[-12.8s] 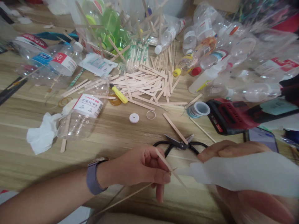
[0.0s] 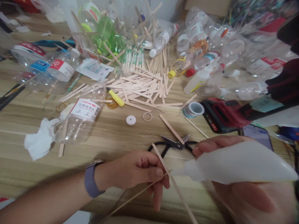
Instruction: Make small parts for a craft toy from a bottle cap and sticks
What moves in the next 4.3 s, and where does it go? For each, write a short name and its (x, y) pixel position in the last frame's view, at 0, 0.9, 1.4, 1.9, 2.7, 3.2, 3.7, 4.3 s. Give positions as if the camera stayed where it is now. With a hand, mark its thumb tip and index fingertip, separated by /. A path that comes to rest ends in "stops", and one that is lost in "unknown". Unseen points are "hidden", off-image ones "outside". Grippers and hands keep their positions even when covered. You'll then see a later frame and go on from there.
translucent white glue bottle: (238, 163) (231, 161) (227, 159) (227, 159) (226, 158) (227, 157) stops
left hand: (169, 170)/(166, 189) (171, 179)/(162, 186) (170, 179)/(164, 188) (170, 181)/(163, 187) (173, 181)/(166, 189) (174, 178)/(167, 192) (170, 174)/(165, 194) (169, 176)/(162, 197)
right hand: (250, 205)/(218, 146) (249, 195)/(215, 144) (251, 192)/(212, 141) unknown

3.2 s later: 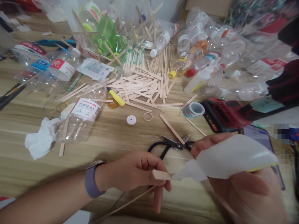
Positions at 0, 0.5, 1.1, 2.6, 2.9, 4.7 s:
left hand: (175, 178)/(167, 192) (171, 174)/(165, 194) (170, 176)/(163, 197) (169, 183)/(163, 185) (170, 181)/(165, 188) (167, 171)/(165, 191)
right hand: (251, 182)/(215, 141) (256, 187)/(215, 141) (251, 181)/(215, 138) unknown

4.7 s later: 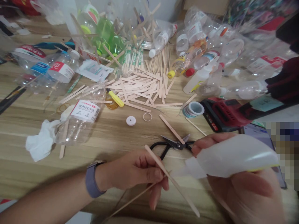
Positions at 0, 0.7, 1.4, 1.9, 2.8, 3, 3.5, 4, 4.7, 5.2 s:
translucent white glue bottle: (229, 157) (218, 147) (193, 132) (191, 129) (191, 131) (196, 131) (197, 132) (198, 134) (200, 137) (201, 137)
wooden propeller of craft stick on skewer: (166, 175) (165, 167) (150, 158) (149, 152) (150, 157) (151, 157) (150, 159) (152, 159) stops
left hand: (166, 172)/(165, 192) (166, 162)/(162, 181) (150, 154)/(144, 165) (149, 152)/(147, 168) (151, 155)/(146, 177) (151, 154)/(148, 173) (150, 155)/(144, 165) (150, 159)/(149, 168) stops
right hand: (255, 179)/(213, 139) (233, 160)/(210, 131) (197, 137)/(187, 121) (200, 136)/(185, 119) (202, 140)/(186, 119) (207, 139)/(189, 118) (213, 143)/(192, 120) (212, 146)/(191, 123) (212, 150)/(192, 127) (211, 148)/(195, 127)

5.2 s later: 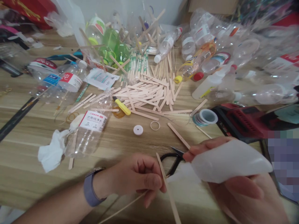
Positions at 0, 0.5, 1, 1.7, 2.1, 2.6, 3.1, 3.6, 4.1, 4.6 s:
translucent white glue bottle: (223, 162) (225, 162) (224, 160) (223, 159) (222, 160) (221, 158) (219, 157) (218, 156) (218, 162) (209, 156)
wooden propeller of craft stick on skewer: (164, 180) (165, 180) (162, 178) (161, 175) (162, 177) (162, 176) (163, 177) (164, 180) (163, 182) (164, 184)
left hand: (165, 180)/(161, 190) (165, 179)/(160, 192) (161, 174)/(158, 189) (167, 176)/(159, 191) (167, 177)/(158, 188) (165, 178)/(158, 192) (164, 177)/(158, 196) (165, 180)/(157, 201) (167, 185)/(155, 206) (166, 186)/(156, 207)
right hand: (240, 181)/(213, 146) (243, 187)/(210, 150) (243, 180)/(211, 146) (244, 183)/(209, 145) (246, 187)/(207, 147) (237, 179)/(206, 145) (233, 177)/(205, 145) (237, 172)/(209, 142) (236, 186)/(205, 148) (233, 173)/(204, 142)

